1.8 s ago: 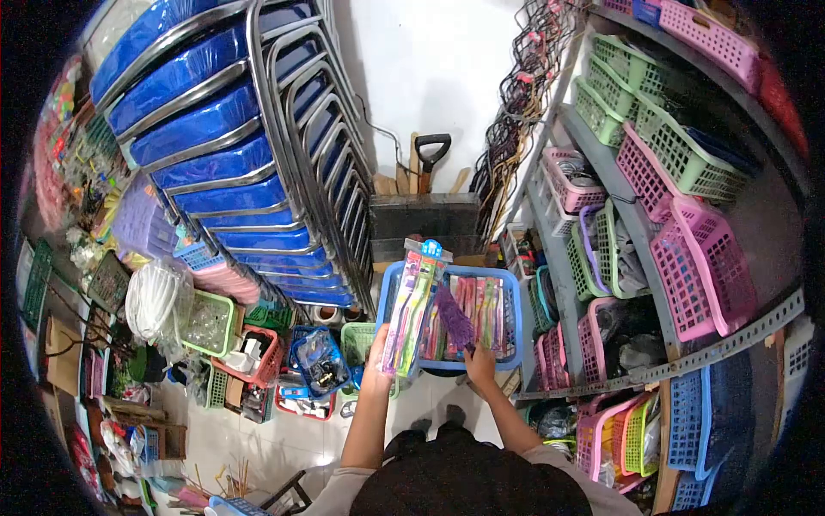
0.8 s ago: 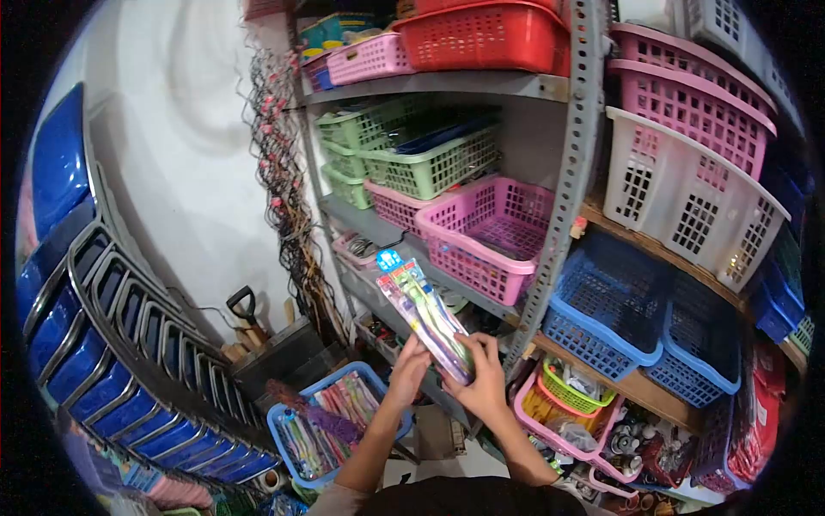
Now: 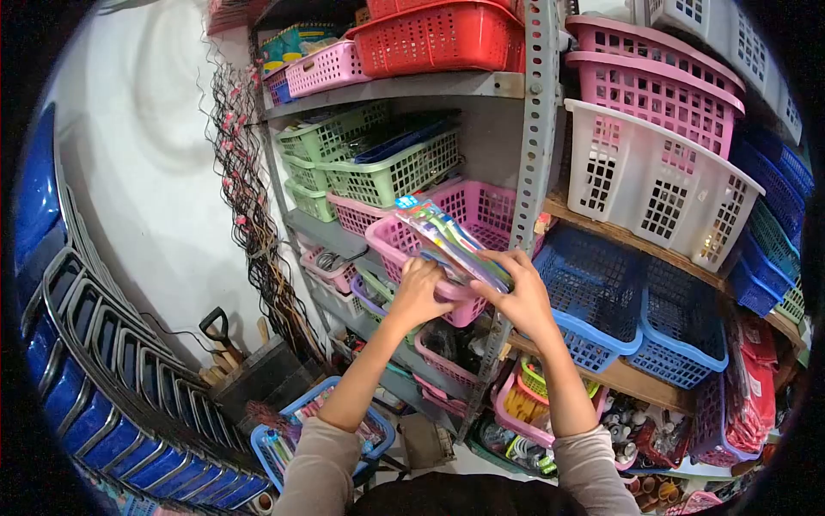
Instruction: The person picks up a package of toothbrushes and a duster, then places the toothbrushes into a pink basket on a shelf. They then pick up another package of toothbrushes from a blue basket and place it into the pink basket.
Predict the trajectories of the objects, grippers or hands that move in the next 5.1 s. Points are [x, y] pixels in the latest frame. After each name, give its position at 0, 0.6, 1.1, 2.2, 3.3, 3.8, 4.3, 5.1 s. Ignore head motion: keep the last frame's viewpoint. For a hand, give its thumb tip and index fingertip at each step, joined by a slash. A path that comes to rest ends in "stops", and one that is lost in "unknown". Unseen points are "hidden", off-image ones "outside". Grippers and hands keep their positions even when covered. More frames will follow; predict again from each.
toothbrush pack with purple and green brushes: [452, 244] [423, 260] [421, 277] [448, 250] [448, 250] hidden hidden hidden
purple and brown duster: [286, 427] [286, 427] [286, 427] [286, 427] [286, 427] [289, 429] [307, 406] [313, 402]
pink plastic basket: [449, 245] [417, 275] [412, 282] [435, 248] [454, 241] stops
left hand: [455, 303]/[443, 275] [402, 373]/[383, 353] [388, 382]/[371, 364] [408, 295]/[405, 276] [399, 376]/[396, 354] [336, 457]/[325, 446] [330, 453]/[326, 455] [321, 459]/[312, 457]
right hand: [476, 286]/[486, 254] [437, 282]/[436, 251] [443, 318]/[442, 281] [440, 306]/[445, 299] [402, 375]/[398, 363] [345, 454]/[340, 438] [368, 440]/[369, 433] [376, 437]/[379, 429]

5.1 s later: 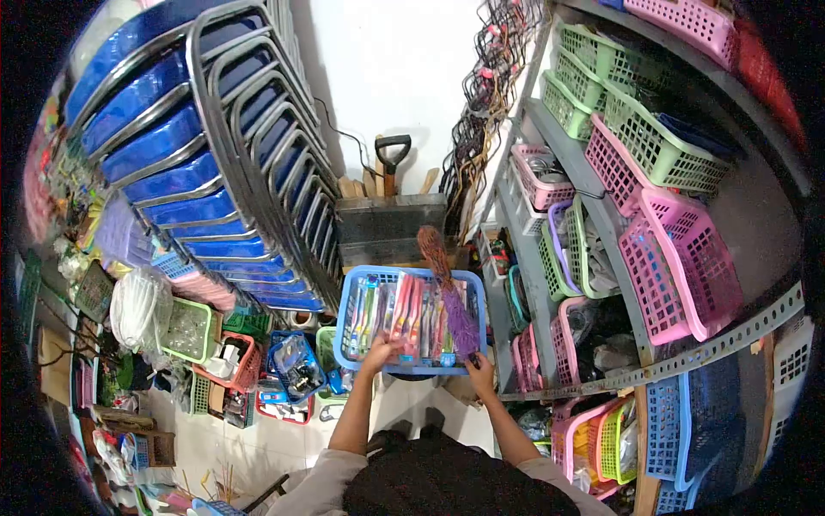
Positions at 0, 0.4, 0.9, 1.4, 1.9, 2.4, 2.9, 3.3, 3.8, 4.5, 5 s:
purple and brown duster: [449, 293] [438, 294] [429, 297] [444, 291] [451, 284] [446, 297] [440, 307] [465, 261] [437, 290] [437, 274] [445, 279]
toothbrush pack with pink backing: [407, 316] [339, 301] [340, 311] [339, 317] [345, 330] [351, 330] [347, 321] [340, 325] [319, 356] [342, 334] [306, 330]
left hand: [404, 343]/[396, 333] [359, 320]/[357, 294] [357, 332]/[364, 299] [356, 331]/[363, 295] [363, 336]/[367, 297] [368, 337]/[371, 303] [365, 333]/[355, 289] [341, 311]/[357, 285] [306, 347]/[365, 310] [373, 316]/[359, 295] [307, 292]/[328, 282]
right hand: [465, 360]/[473, 353] [466, 366]/[473, 367] [524, 343]/[531, 336] [539, 336]/[549, 332] [541, 333]/[551, 322] [541, 332]/[549, 322] [536, 335]/[543, 326] [536, 334]/[544, 325] [525, 344]/[532, 333] [512, 346]/[519, 333] [511, 351]/[518, 340]

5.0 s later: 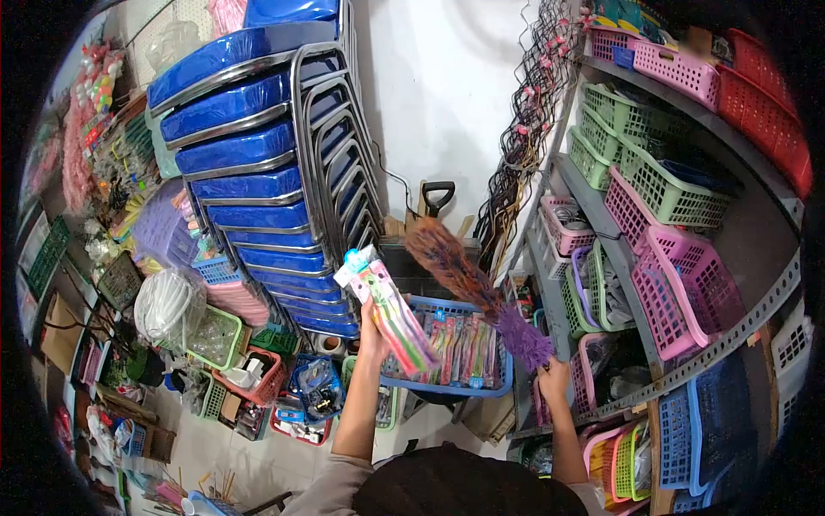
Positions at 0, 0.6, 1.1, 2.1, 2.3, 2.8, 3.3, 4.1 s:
purple and brown duster: [486, 298] [475, 299] [474, 303] [431, 337] [441, 322] [445, 332] [440, 321] [440, 321]
toothbrush pack with pink backing: [387, 311] [419, 323] [424, 320] [403, 340] [404, 343] [423, 331] [502, 314] [723, 349]
left hand: [369, 298]/[387, 293] [397, 286]/[428, 291] [402, 286]/[432, 289] [386, 322]/[413, 327] [392, 337]/[418, 343] [405, 328]/[431, 337] [460, 314]/[488, 314] [669, 318]/[677, 294]
right hand: [537, 368]/[543, 359] [546, 353]/[550, 342] [541, 356]/[546, 348] [488, 379]/[493, 375] [473, 376]/[478, 375] [470, 376]/[483, 368] [474, 373]/[509, 343] [663, 383]/[697, 367]

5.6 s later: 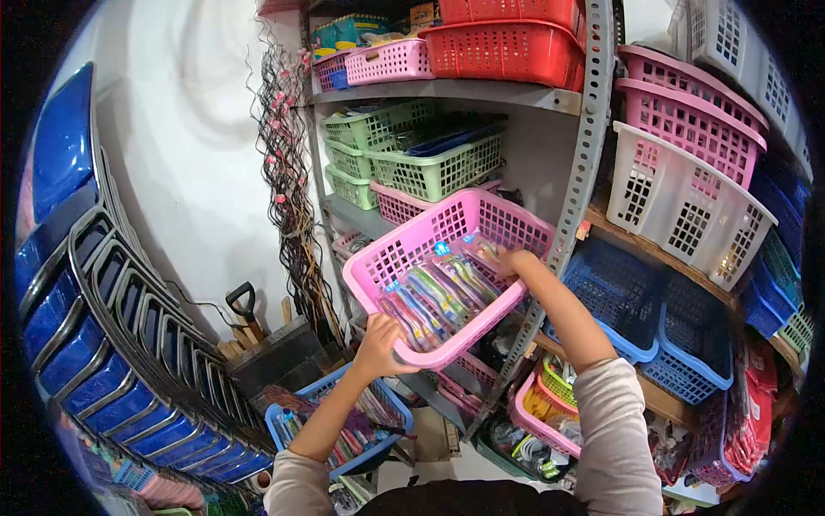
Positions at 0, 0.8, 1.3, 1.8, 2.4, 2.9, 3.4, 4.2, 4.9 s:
toothbrush pack with purple and green brushes: [467, 272] [467, 272] [459, 271] [463, 268] [477, 262] [516, 237] [516, 237] hidden hidden
pink plastic basket: [450, 275] [450, 277] [449, 277] [449, 276] [462, 267] [490, 239] [493, 237] [502, 236] [502, 236]
left hand: [418, 367]/[402, 340] [426, 365]/[410, 337] [425, 365]/[408, 337] [423, 364]/[408, 339] [459, 329]/[443, 302] [488, 279]/[494, 256] [492, 295]/[495, 270] [346, 449]/[336, 438] [324, 458]/[303, 453]
right hand: [496, 284]/[493, 251] [502, 273]/[484, 237] [455, 300]/[454, 300] [477, 294]/[480, 289] [485, 297]/[490, 300] [497, 258]/[505, 263] [504, 294]/[512, 268] [377, 435]/[374, 418] [384, 429]/[381, 419]

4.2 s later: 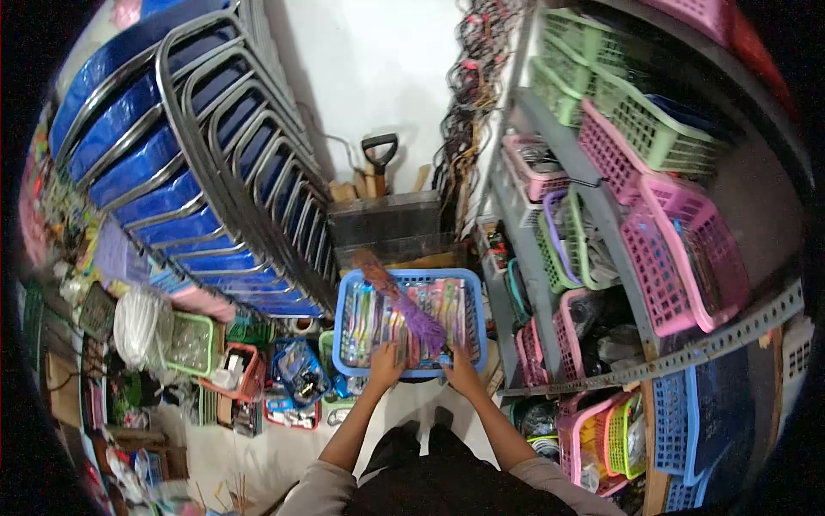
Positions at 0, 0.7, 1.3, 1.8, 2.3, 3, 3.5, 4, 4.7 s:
purple and brown duster: [404, 304] [401, 299] [399, 303] [402, 303] [459, 270] [430, 321] [420, 326] [414, 326] [457, 285]
toothbrush pack with blue and green brushes: [362, 322] [361, 316] [357, 318] [318, 268] [365, 260] [379, 248] [377, 247] [358, 255] [356, 284]
left hand: [403, 359]/[401, 343] [375, 351]/[358, 334] [363, 350]/[353, 335] [338, 332]/[329, 294] [369, 330]/[360, 280] [376, 335]/[369, 286] [370, 337]/[367, 296] [361, 338]/[357, 297] [350, 323]/[356, 289]
right hand: [443, 363]/[451, 344] [452, 359]/[456, 348] [449, 358]/[455, 346] [452, 350]/[459, 341] [519, 354]/[530, 347] [529, 368]/[539, 362] [518, 367]/[527, 354] [511, 370]/[517, 354] [519, 365]/[526, 356]

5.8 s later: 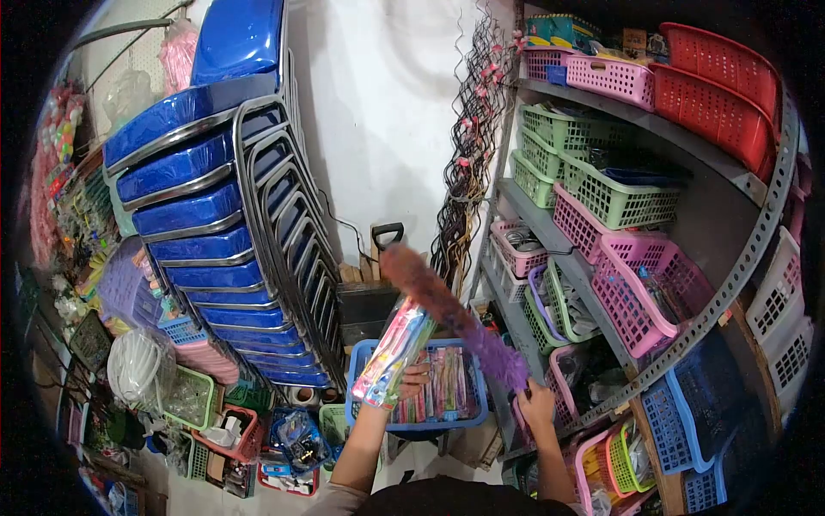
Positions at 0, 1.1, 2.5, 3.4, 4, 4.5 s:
purple and brown duster: [460, 324] [413, 338] [427, 363] stops
pink plastic basket: [650, 292] [650, 292] [650, 292] [650, 292] [632, 293] [621, 295]
toothbrush pack with blue and green brushes: [397, 348] [361, 373] [402, 361] [644, 343] [670, 307] [620, 293]
left hand: [393, 340]/[420, 357] [356, 374]/[394, 376] [401, 370]/[421, 369] [619, 325]/[627, 323] [627, 342]/[640, 312] [588, 367]/[593, 347]
right hand: [518, 390]/[527, 384] [461, 400]/[467, 396] [450, 376]/[448, 364] [645, 376]/[661, 358] [681, 335]/[694, 314] [637, 299]/[639, 280]

